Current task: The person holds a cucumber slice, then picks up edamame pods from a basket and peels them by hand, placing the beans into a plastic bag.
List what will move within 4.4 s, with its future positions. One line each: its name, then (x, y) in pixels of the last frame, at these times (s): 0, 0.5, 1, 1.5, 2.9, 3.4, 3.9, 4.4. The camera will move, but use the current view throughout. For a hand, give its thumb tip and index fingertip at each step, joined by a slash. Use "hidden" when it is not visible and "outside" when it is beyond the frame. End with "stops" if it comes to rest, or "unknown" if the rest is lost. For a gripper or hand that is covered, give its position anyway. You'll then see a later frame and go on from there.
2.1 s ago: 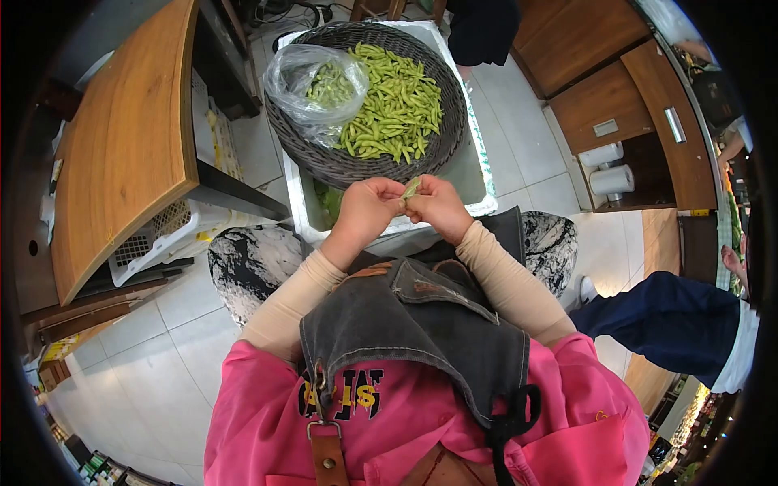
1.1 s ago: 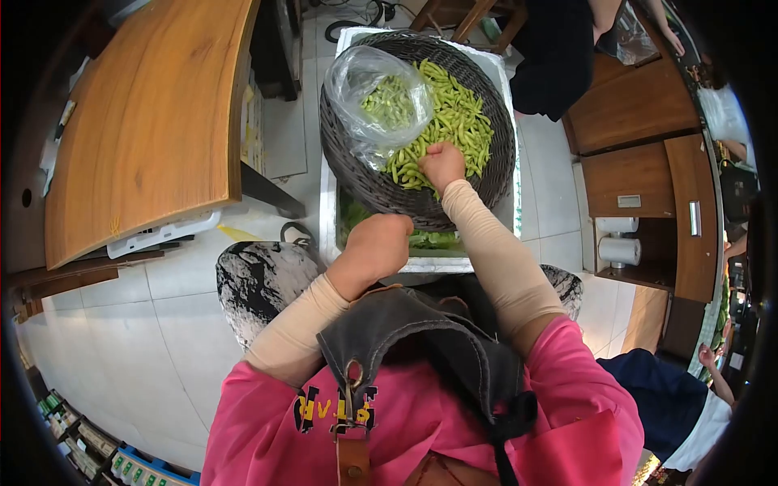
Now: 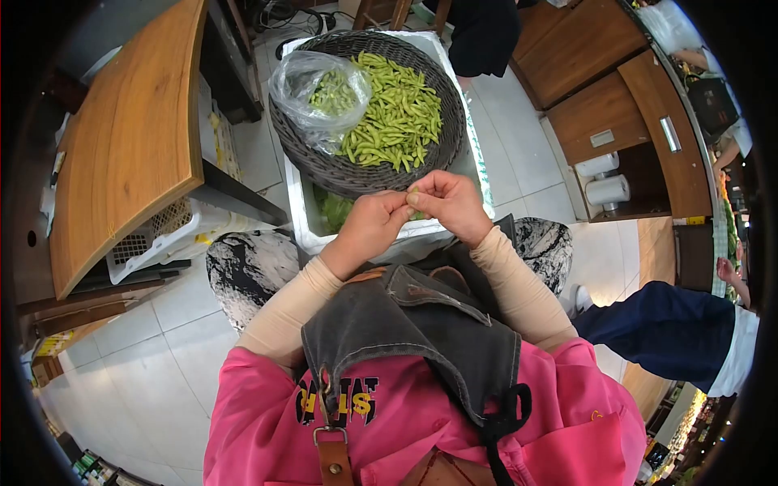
green edamame pod: (407, 198) (400, 194) (403, 195) (400, 195) (398, 204) (400, 205) (397, 190) (391, 196)
left hand: (410, 210)/(412, 204) (400, 203)/(406, 209) (400, 195)/(410, 204) (400, 201)/(406, 205) (393, 200)/(398, 209) (396, 202)/(398, 211) (391, 200)/(392, 206) (390, 193)/(391, 201)
right hand: (414, 198)/(413, 195) (403, 189)/(401, 190) (413, 182)/(405, 187) (407, 187)/(400, 185) (402, 192)/(400, 196) (403, 198)/(402, 196) (422, 193)/(414, 189) (397, 194)/(395, 190)

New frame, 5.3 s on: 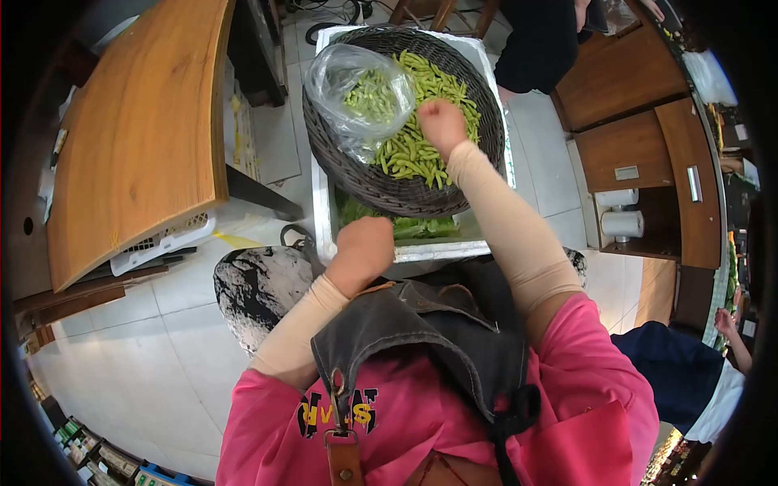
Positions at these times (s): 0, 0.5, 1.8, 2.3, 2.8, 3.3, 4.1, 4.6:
green edamame pod: hidden (428, 164) (459, 249) (458, 247) (454, 253) (444, 257) (440, 239) (441, 232)
left hand: (385, 242)/(378, 241) (413, 225)/(412, 218) (459, 254)/(461, 266) (454, 243)/(457, 260) (451, 246)/(455, 258) (436, 249)/(443, 256) (437, 245)/(436, 256) (434, 240)/(437, 242)
right hand: (417, 113)/(416, 112) (428, 155)/(430, 153) (465, 249)/(464, 250) (460, 233)/(458, 239) (460, 239)/(455, 243) (448, 248)/(447, 243) (448, 226)/(442, 216) (456, 222)/(450, 231)

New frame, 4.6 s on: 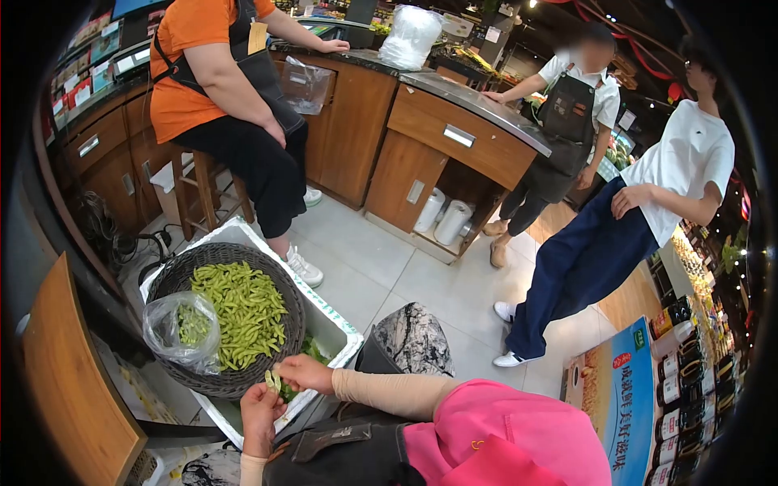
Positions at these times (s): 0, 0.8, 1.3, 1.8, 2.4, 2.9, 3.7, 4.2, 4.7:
green edamame pod: (274, 382) (271, 381) (268, 406) hidden hidden hidden hidden hidden hidden
green edamame pod: hidden hidden hidden hidden (253, 333) (268, 385) (278, 388) (297, 382) (299, 384)
left hand: (274, 389)/(277, 389) (272, 385)/(272, 385) (258, 410)/(258, 409) (251, 409)/(254, 409) (248, 381)/(246, 376) (266, 387)/(268, 387) (282, 393)/(288, 397) (317, 425)/(311, 424) (333, 445)/(330, 447)
right hand: (275, 369)/(280, 377) (274, 383)/(272, 381) (267, 351)/(265, 355) (230, 322)/(228, 317) (254, 327)/(250, 326) (266, 378)/(264, 374) (275, 382)/(272, 382) (297, 385)/(297, 383) (298, 376)/(296, 375)

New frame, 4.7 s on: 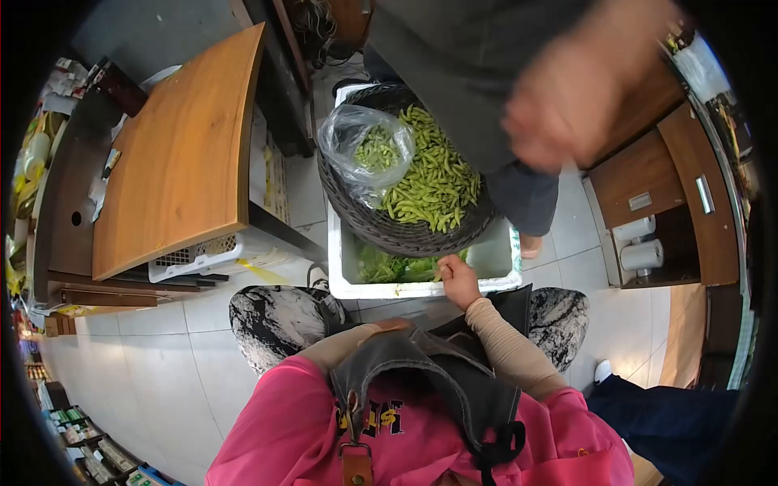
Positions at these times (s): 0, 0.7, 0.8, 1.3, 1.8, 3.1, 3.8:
white foam box: (421, 197) (419, 197) (418, 197) (419, 196) (426, 196) (431, 211) (431, 211)
green edamame pod: (438, 273) (432, 275) (431, 274) (451, 270) hidden (451, 272) (461, 235)
left hand: (408, 343)/(403, 342) (420, 359)/(416, 356) (421, 360)/(417, 357) (396, 298)/(395, 282) (370, 296)/(372, 290) (447, 282)/(444, 282) (460, 240)/(461, 247)
right hand: (443, 267)/(442, 264) (437, 269)/(438, 267) (435, 269)/(436, 266) (454, 267)/(456, 265) (463, 275)/(463, 272) (453, 276)/(454, 274) (470, 234)/(465, 236)

